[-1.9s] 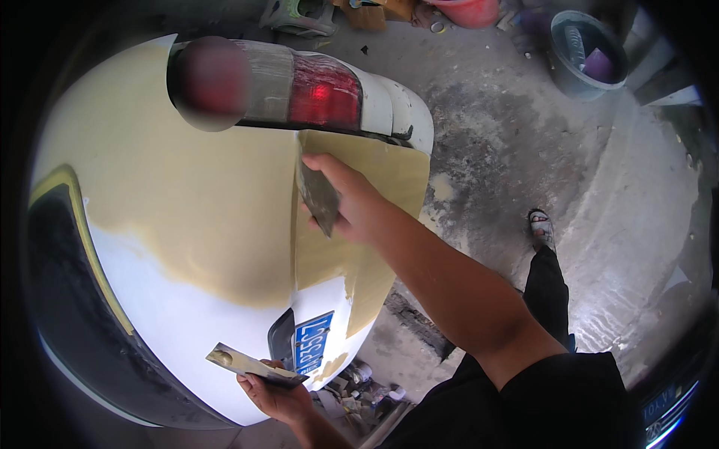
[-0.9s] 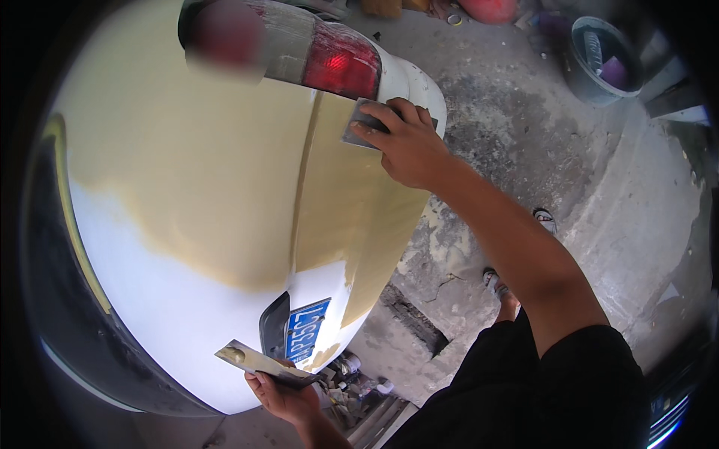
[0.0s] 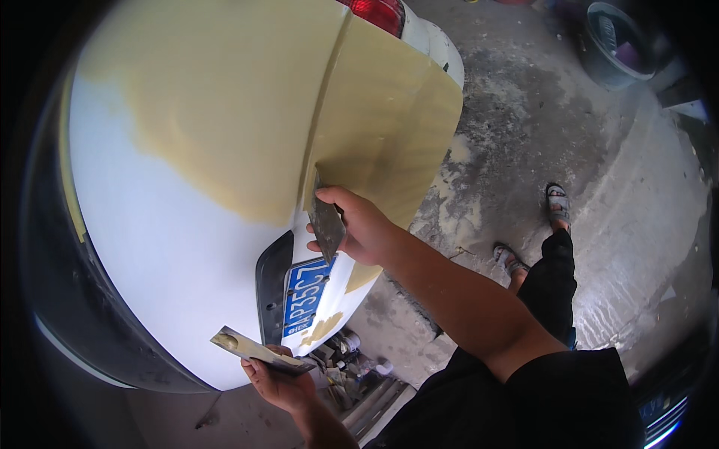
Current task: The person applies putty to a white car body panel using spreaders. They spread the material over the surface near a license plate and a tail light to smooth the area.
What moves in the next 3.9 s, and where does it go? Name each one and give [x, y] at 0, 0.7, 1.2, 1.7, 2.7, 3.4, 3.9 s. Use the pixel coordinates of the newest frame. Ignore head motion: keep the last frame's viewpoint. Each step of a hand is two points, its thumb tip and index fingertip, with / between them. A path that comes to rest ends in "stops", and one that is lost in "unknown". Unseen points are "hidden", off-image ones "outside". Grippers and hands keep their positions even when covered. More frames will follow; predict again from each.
dark metal putty spreader: [327, 222] [345, 311] [342, 358] [283, 422] [254, 369] [164, 51] [103, 67]
wide metal plate loaded with putty: [262, 351] [276, 322] [224, 367] [285, 375] [261, 369] [222, 316] [225, 308]
left hand: [253, 363]/[250, 349] [270, 344]/[266, 329] [244, 392]/[217, 363] [299, 388]/[283, 369] [268, 380]/[247, 352] [218, 325]/[211, 314] [223, 321]/[220, 311]
right hand: [321, 191]/[311, 200] [376, 338]/[332, 314] [359, 366]/[327, 330] [291, 427]/[243, 405] [306, 391]/[256, 384] [181, 77]/[159, 37] [123, 67]/[101, 62]

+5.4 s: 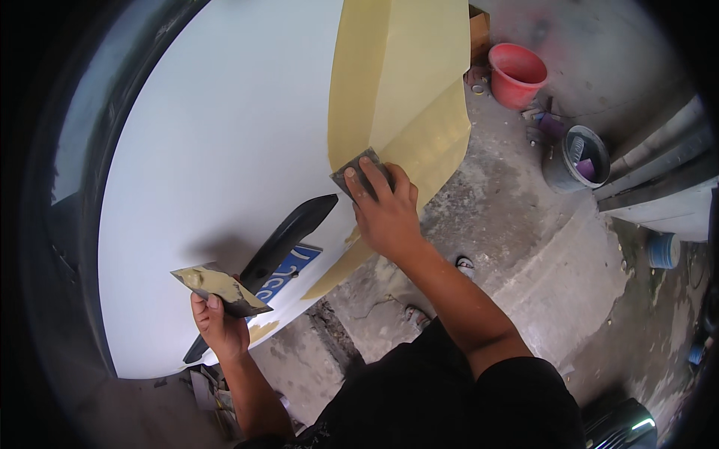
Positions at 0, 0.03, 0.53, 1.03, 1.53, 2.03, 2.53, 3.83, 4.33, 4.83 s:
dark metal putty spreader: [363, 176] [362, 177] [367, 187] [375, 268] [372, 245] [363, 184] [373, 188] [395, 138] outside outside
wide metal plate loaded with putty: [221, 290] [222, 291] [232, 296] [300, 273] [271, 273] [269, 292] [264, 288] [269, 272] [272, 270] [275, 258]
left hand: [212, 299]/[208, 281] [213, 301]/[209, 283] [223, 307]/[218, 291] [297, 294]/[282, 269] [279, 299]/[260, 279] [270, 311]/[255, 294] [268, 306]/[253, 288] [271, 292]/[255, 273] [273, 292]/[256, 272] [275, 281]/[258, 262]
right hand: [364, 206]/[351, 175] [364, 206]/[351, 177] [373, 208]/[357, 189] [381, 302]/[368, 273] [382, 276]/[364, 258] [368, 207]/[346, 189] [382, 215]/[357, 195] [395, 177]/[383, 135] outside outside

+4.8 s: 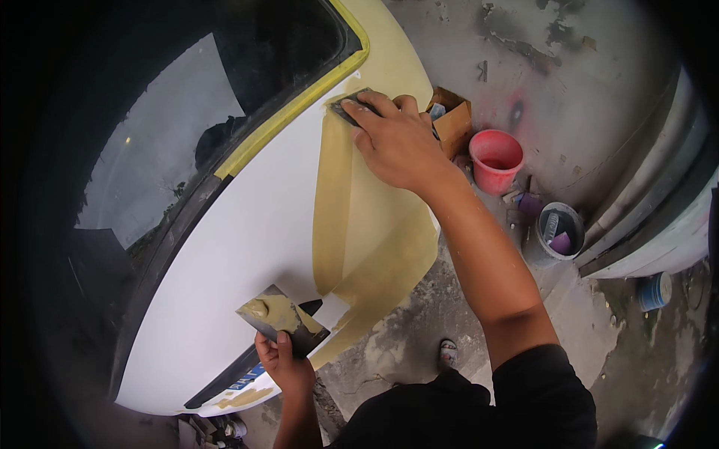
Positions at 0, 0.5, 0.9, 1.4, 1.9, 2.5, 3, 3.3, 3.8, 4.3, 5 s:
dark metal putty spreader: [359, 110] [360, 256] [357, 281] [387, 301] [396, 269] [406, 185] [375, 87] [370, 94] [374, 163] [370, 223] [353, 274]
wide metal plate loaded with putty: [282, 321] [276, 327] [275, 328] [305, 309] [326, 292] [298, 269] [251, 282] [251, 281] [251, 283] [256, 295] [254, 305]
left hand: [281, 336]/[270, 322] [275, 338]/[264, 326] [274, 340]/[263, 326] [304, 327]/[291, 310] [327, 308]/[315, 290] [304, 294]/[289, 273] [253, 296]/[242, 281] [251, 295]/[241, 281] [251, 298]/[239, 281] [257, 308]/[245, 287] [254, 316]/[244, 297]
right hand: [366, 135]/[356, 108] [357, 279]/[349, 258] [355, 300]/[349, 283] [386, 327]/[377, 307] [402, 300]/[391, 280] [407, 211]/[401, 186] [386, 111]/[372, 90] [382, 120]/[368, 98] [379, 191]/[370, 164] [367, 249]/[363, 222] [347, 296]/[346, 274]

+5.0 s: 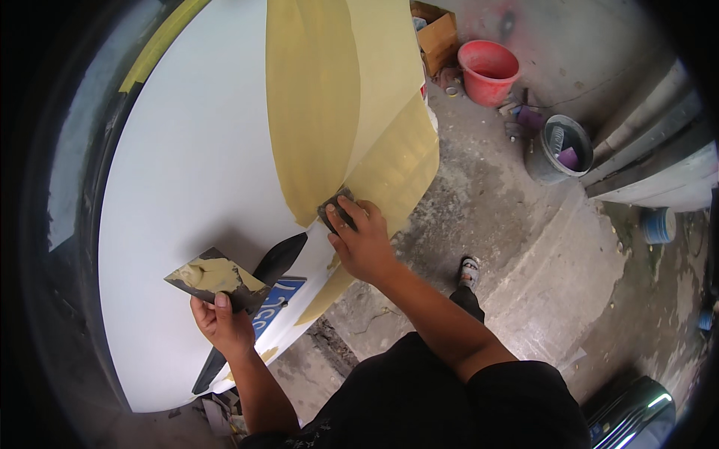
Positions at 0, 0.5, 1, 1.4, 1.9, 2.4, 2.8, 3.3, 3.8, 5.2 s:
dark metal putty spreader: [338, 210] [339, 275] outside outside [342, 154] [407, 175] [404, 120] outside outside [373, 133]
wide metal plate loaded with putty: [218, 283] [274, 252] [257, 254] [257, 258] [257, 262] [275, 215] [289, 176] [298, 211] [307, 216] [273, 244]
left hand: [220, 299]/[205, 276] [286, 279]/[267, 253] [259, 275]/[237, 251] unknown
right hand: [335, 239]/[329, 212] [367, 317]/[339, 286] outside [328, 31]/outside [342, 189]/[331, 158] [412, 211]/[392, 180] [430, 163]/[400, 130] outside outside [371, 164]/[367, 130]

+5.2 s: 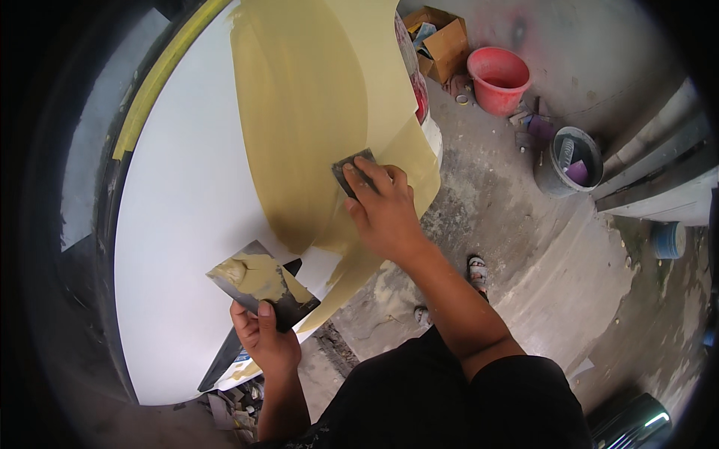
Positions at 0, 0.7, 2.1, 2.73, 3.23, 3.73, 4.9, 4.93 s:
dark metal putty spreader: [357, 174] [325, 240] [377, 171] [352, 293] [331, 296] [279, 322] [334, 297] [340, 288]
wide metal plate loaded with putty: [263, 285] [262, 297] [260, 305] [277, 296] [319, 328] [278, 355] [331, 337] [339, 333]
left hand: [263, 305]/[250, 288] [261, 316]/[249, 297] [260, 322]/[247, 304] [276, 310]/[265, 292] [313, 342]/[316, 313] [277, 365]/[274, 335] [324, 350]/[326, 318] [326, 347]/[326, 316]
right hand: [356, 205]/[351, 172] [322, 265]/[320, 239] [368, 202]/[370, 170] [358, 320]/[344, 297] [344, 270]/[325, 253] [296, 258]/[319, 220] [358, 309]/[343, 287] [367, 300]/[352, 278]

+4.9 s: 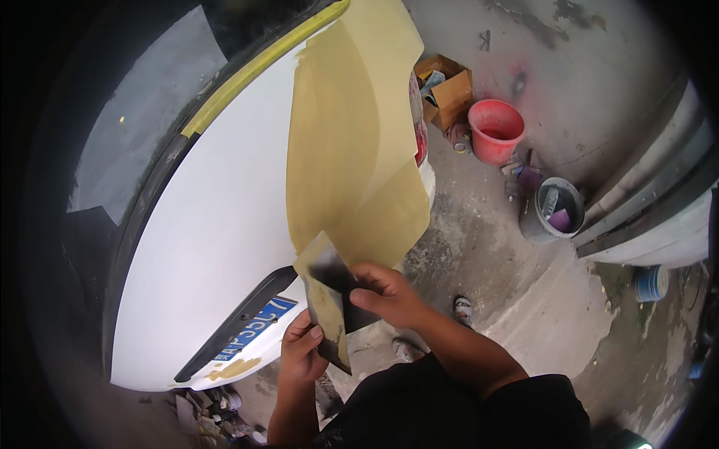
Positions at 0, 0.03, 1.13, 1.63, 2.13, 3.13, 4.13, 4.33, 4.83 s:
dark metal putty spreader: [335, 281] [341, 274] [434, 185] [419, 146] [406, 126] [368, 47] [379, 183] [368, 205] [345, 240]
wide metal plate loaded with putty: [326, 319] [334, 314] [395, 227] [385, 202] [325, 187] [335, 247] [320, 274] [311, 280] [303, 283]
left hand: [318, 329]/[324, 303] [321, 325]/[325, 299] [389, 237]/[386, 211] [369, 230]/[362, 198] [330, 215]/[314, 192] [336, 259]/[321, 239] [317, 284]/[310, 266] [306, 292]/[299, 273] [300, 294]/[290, 275]
right hand: [353, 292]/[343, 274] [361, 286]/[352, 268] [444, 180]/[430, 146] [452, 173]/[417, 156] [435, 159]/[404, 132] [393, 73]/[359, 47] [384, 211]/[373, 177] [370, 233]/[363, 199] [345, 262]/[343, 232]

